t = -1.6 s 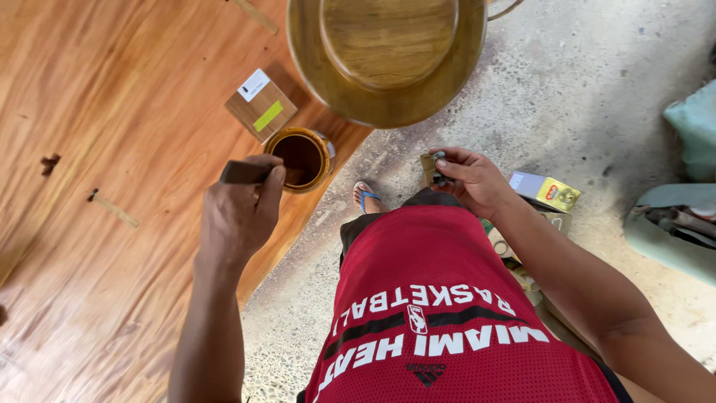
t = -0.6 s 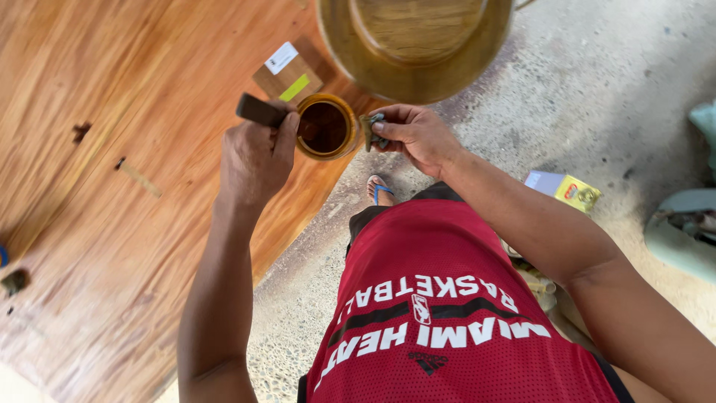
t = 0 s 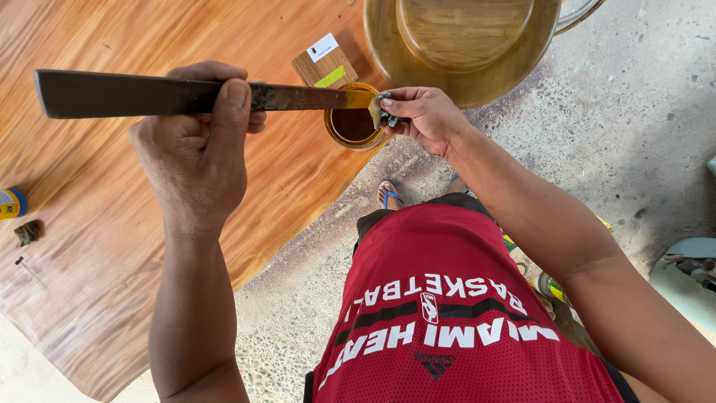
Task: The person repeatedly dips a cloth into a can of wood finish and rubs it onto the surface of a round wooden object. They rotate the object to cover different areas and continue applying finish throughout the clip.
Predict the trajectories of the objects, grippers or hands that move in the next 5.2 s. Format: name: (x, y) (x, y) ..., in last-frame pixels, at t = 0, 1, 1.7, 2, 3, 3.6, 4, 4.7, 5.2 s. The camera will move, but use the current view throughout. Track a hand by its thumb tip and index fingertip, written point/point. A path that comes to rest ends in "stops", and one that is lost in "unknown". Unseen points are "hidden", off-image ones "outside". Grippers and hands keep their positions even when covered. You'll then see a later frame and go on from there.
small stained cloth: (383, 111) (446, 129) (512, 93) (522, 74) (494, 102) (493, 92) (512, 80) (553, 56) (552, 87)
long dark stirring stick: (213, 96) (272, 111) (295, 110) stops
round wooden plate: (462, 22) (462, 22) (462, 22) (462, 22) (458, 12) (462, 9) (463, 14) outside (482, 20)
left hand: (232, 86)/(238, 83) (268, 98)/(275, 106) (416, 173)/(418, 180) (411, 141)/(412, 135) (415, 137)/(410, 117) (418, 139)/(413, 117) (426, 139)/(419, 116) (412, 127)/(417, 120) (399, 130)/(422, 125)
right hand: (387, 101)/(379, 102) (456, 122)/(445, 114) (516, 89)/(518, 78) (518, 79)/(521, 68) (491, 108)/(498, 98) (496, 91)/(503, 76) (505, 53)/(504, 57) (557, 60)/(554, 52) (545, 93)/(543, 85)

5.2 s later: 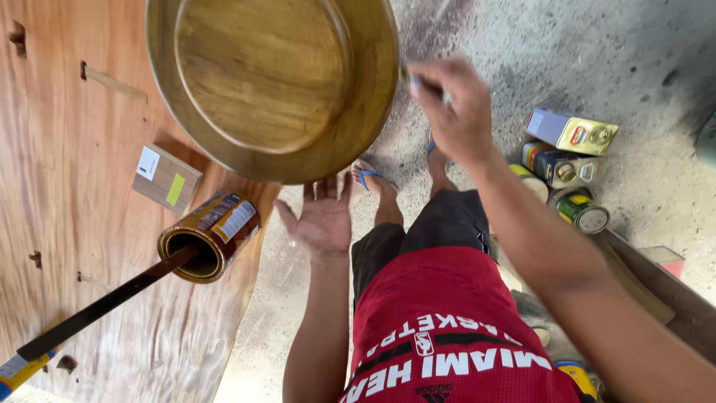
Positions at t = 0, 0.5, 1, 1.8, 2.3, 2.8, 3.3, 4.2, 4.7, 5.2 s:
small stained cloth: (413, 81) (376, 49) (377, 128) (360, 38) (412, 64) (394, 144) (366, 140) (374, 28) (400, 65) (428, 106)
left hand: (270, 201)/(305, 164) (265, 202)/(299, 169) (254, 204)/(287, 175) (257, 209)/(290, 176) (266, 211)/(307, 176) (262, 215)/(302, 175) (278, 201)/(313, 159) (252, 206)/(292, 174) (258, 205)/(296, 171) (268, 209)/(303, 172)
right hand: (408, 92)/(402, 83) (381, 73)/(370, 57) (382, 100)/(375, 92) (368, 51)/(354, 48) (420, 65)/(409, 58) (404, 143)/(394, 135) (377, 118)/(369, 111) (385, 57)/(374, 55) (374, 22)/(374, 26) (428, 101)/(410, 106)

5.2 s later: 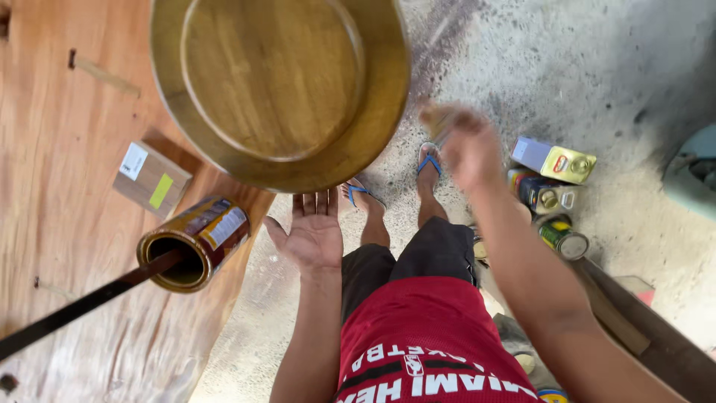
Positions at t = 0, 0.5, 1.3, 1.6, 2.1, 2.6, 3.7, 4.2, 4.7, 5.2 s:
small stained cloth: (434, 121) (404, 151) (388, 137) (382, 151) (380, 150) hidden hidden (443, 85) (427, 140) (350, 22)
round wooden plate: (277, 74) (280, 81) (262, 81) (255, 83) (256, 82) (268, 83) (288, 91) (286, 85) (279, 77) (267, 82)
left hand: (261, 217)/(300, 181) (253, 225)/(289, 182) (257, 220)/(296, 189) (253, 221)/(294, 191) (254, 214)/(296, 187) (266, 217)/(307, 186) (285, 219)/(321, 182) (281, 224)/(323, 185) (274, 215)/(314, 175) (274, 221)/(313, 184)
right hand: (435, 116)/(415, 119) (416, 144)/(407, 135) (397, 114)/(388, 100) (386, 129)/(383, 120) (387, 139)/(383, 132) unknown

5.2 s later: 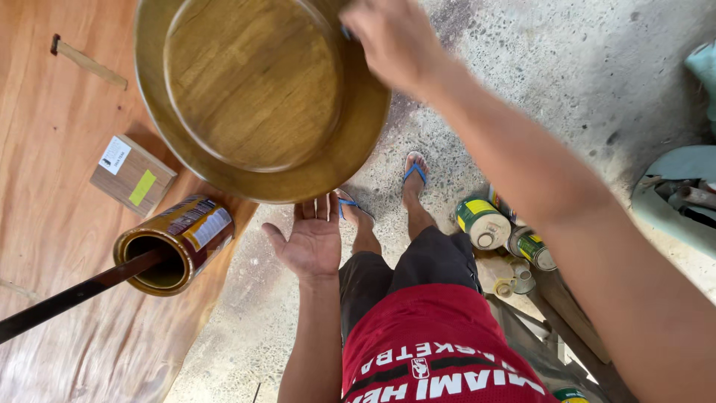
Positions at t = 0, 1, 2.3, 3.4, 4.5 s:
small stained cloth: (348, 30) (373, 133) outside hidden (360, 25)
round wooden plate: (261, 83) (237, 83) (267, 105) (265, 100) (261, 79)
left hand: (260, 223)/(302, 188) (237, 226)/(284, 197) (271, 253)/(301, 209) (296, 242)/(326, 202) (263, 223)/(297, 188)
right hand: (359, 41)/(347, 35) (381, 120)/(377, 114) outside outside (381, 50)/(372, 41)

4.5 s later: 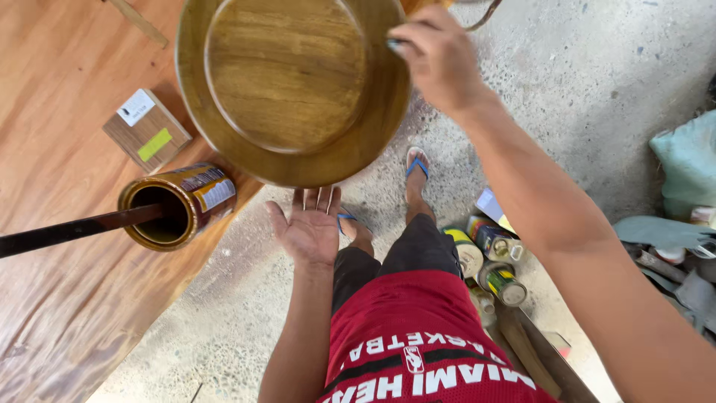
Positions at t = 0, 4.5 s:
small stained cloth: (396, 45) (365, 35)
right hand: (409, 71)/(403, 61) (365, 54)/(363, 44)

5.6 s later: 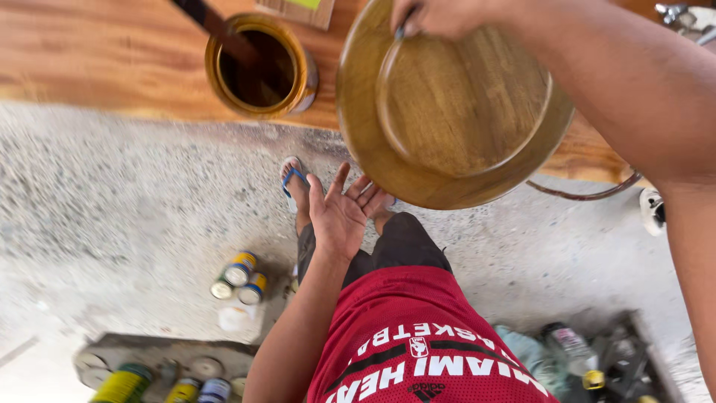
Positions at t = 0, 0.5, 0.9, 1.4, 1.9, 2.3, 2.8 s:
small stained cloth: (402, 28) (468, 217) (480, 121) outside (504, 38) (511, 71) (519, 110)
left hand: (308, 176)/(350, 163) (311, 170)/(344, 154) (268, 232)/(268, 219) (249, 263)/(255, 263) (207, 216)/(209, 210) (250, 230)/(250, 231) (262, 260)/(257, 259)
right hand: (428, 64)/(418, 60) (478, 224)/(471, 219) (367, 170)/(354, 159) outside (372, 119)/(374, 112) (353, 78)/(357, 76) (524, 123)/(513, 122)

